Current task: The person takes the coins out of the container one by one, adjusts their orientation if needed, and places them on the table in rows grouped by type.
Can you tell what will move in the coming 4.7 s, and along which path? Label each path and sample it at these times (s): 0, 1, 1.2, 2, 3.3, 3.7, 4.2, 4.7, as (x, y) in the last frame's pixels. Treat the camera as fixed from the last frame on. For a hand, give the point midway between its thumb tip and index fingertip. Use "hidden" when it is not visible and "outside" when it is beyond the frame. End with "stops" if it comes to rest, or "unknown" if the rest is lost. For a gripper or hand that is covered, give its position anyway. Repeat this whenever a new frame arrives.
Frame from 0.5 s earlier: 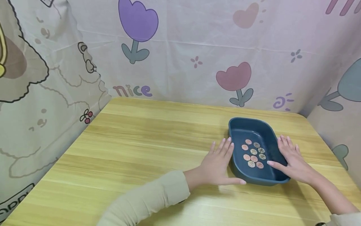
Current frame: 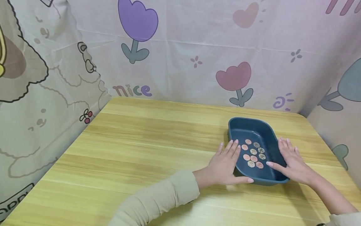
dark blue plastic container: (258, 151) (248, 150) (246, 149) hidden (223, 146) stops
copper coin: (246, 157) (246, 157) (246, 157) (246, 157) (246, 157) (246, 157) (246, 157) (217, 153)
left hand: (244, 164) (233, 163) (229, 163) unknown
right hand: (274, 152) (263, 151) (260, 151) unknown

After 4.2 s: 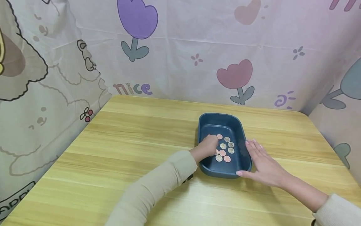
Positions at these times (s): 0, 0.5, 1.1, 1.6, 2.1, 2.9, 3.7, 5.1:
copper coin: (217, 152) (217, 152) (220, 148) (204, 135) (186, 137) (186, 140) stops
left hand: (213, 153) (214, 152) (214, 147) (199, 135) (181, 138) (180, 141) (198, 128) (216, 160)

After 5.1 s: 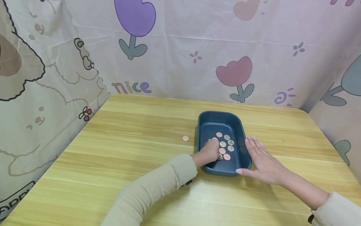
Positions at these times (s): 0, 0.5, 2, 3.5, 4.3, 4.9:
pale gold coin: (220, 157) (220, 157) (202, 139) (184, 151) stops
left hand: (216, 158) (217, 159) (197, 139) (182, 141) (222, 144) (226, 157)

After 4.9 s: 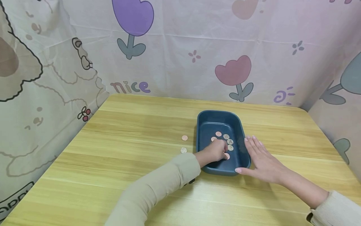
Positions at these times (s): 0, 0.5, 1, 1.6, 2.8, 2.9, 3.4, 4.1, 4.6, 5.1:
copper coin: (227, 156) (227, 157) (228, 158) (222, 143) (175, 137) stops
left hand: (225, 157) (224, 160) (224, 159) (216, 143) (168, 139) (167, 139) (167, 138) (186, 129) (209, 134) (220, 149)

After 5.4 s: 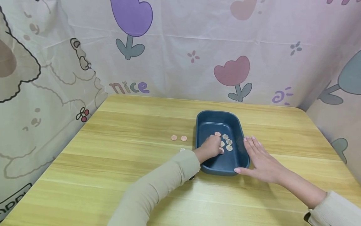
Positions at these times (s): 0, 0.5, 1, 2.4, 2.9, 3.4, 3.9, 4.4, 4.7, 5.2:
copper coin: (221, 151) (221, 151) (222, 150) (171, 133) (163, 136) stops
left hand: (218, 153) (217, 153) (215, 148) (164, 134) (157, 137) (155, 138) (156, 134) (175, 124) (188, 124) (209, 126)

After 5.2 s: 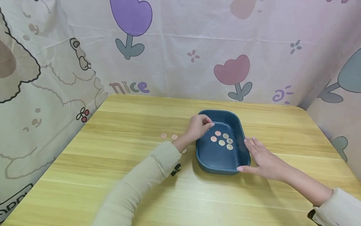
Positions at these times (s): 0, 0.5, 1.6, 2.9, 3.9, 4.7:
copper coin: (214, 139) hidden hidden (209, 131) (166, 130) (152, 134)
left hand: (210, 125) (216, 135) (209, 139) (204, 131) (160, 131) (144, 136)

